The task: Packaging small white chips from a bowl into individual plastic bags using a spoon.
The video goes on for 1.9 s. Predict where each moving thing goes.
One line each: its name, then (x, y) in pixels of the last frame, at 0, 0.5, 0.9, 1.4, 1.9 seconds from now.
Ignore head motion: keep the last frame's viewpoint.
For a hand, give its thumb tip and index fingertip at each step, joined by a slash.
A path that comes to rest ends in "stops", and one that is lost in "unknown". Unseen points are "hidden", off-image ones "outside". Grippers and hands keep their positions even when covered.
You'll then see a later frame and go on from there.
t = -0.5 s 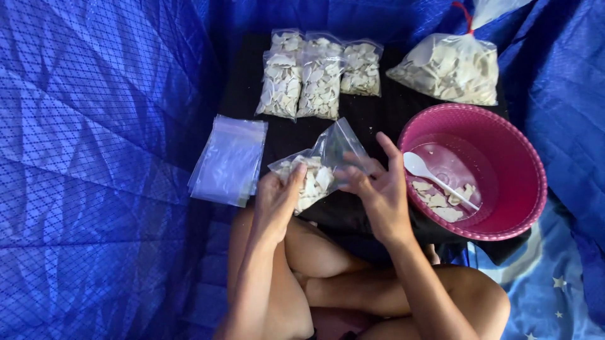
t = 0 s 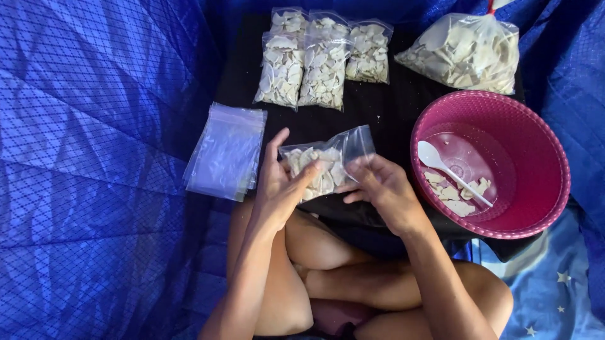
partly filled clear zip bag of white chips: (326, 165) (320, 164) (335, 178) (345, 140) (325, 118)
left hand: (318, 164)/(285, 132) (322, 169)/(284, 129) (323, 197)/(318, 148) (356, 155)/(352, 142) (324, 122)/(338, 128)
right hand: (351, 163)/(348, 172) (343, 160)/(339, 149) (364, 162)/(344, 156) (355, 154)/(391, 101) (371, 152)/(384, 125)

